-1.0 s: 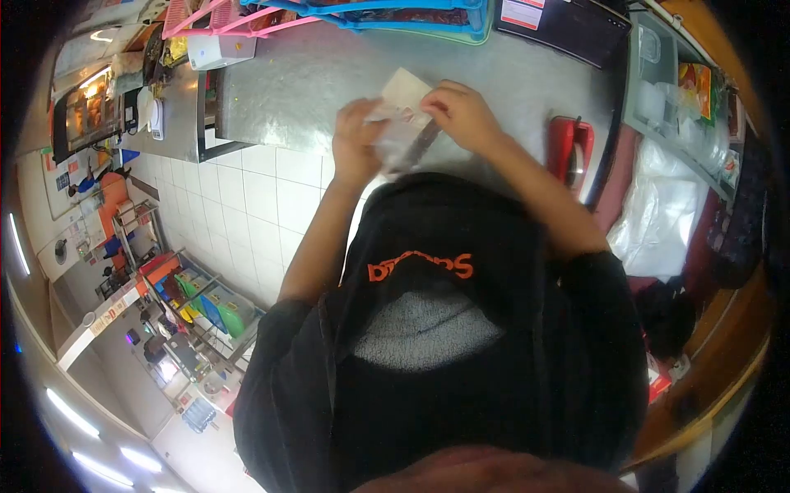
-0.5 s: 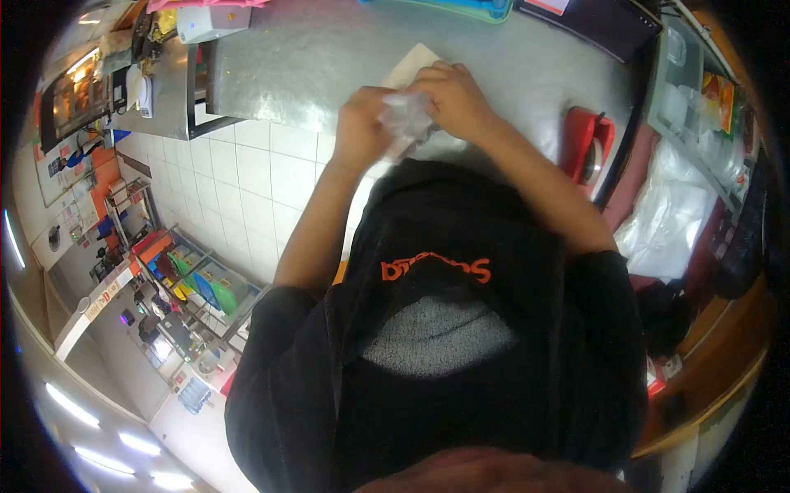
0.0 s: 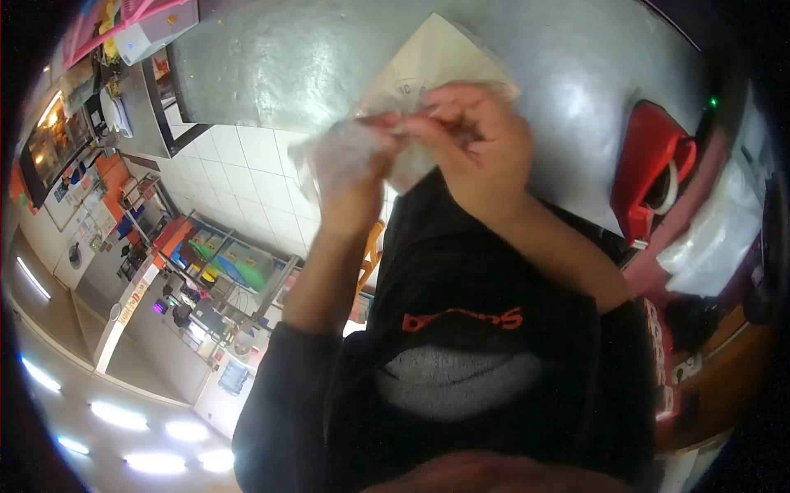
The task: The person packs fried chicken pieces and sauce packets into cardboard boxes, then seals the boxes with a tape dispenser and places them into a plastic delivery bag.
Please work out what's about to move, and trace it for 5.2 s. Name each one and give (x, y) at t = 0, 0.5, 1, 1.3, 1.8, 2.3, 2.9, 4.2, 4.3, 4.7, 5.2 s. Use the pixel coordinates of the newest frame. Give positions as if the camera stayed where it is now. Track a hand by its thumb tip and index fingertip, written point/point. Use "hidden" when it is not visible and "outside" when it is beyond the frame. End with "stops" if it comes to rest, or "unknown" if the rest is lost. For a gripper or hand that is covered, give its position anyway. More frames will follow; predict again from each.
cream and red chicken box in a clear plastic bag: (425, 91) (429, 103) (429, 100) (397, 110) (386, 140) outside outside (489, 436) (496, 435) (512, 431) (515, 440)
left hand: (391, 142)/(381, 131) (400, 164)/(395, 144) (402, 161)/(397, 151) (389, 183)/(388, 161) (387, 151)/(412, 139) outside/(205, 488) outside (495, 456)/(494, 451) (505, 451)/(503, 447) (519, 434)/(519, 430) (511, 441)/(512, 438)
right hand: (409, 135)/(416, 121) (434, 148)/(441, 139) (431, 143)/(435, 132) (422, 130)/(427, 137) (433, 125)/(445, 112) unknown

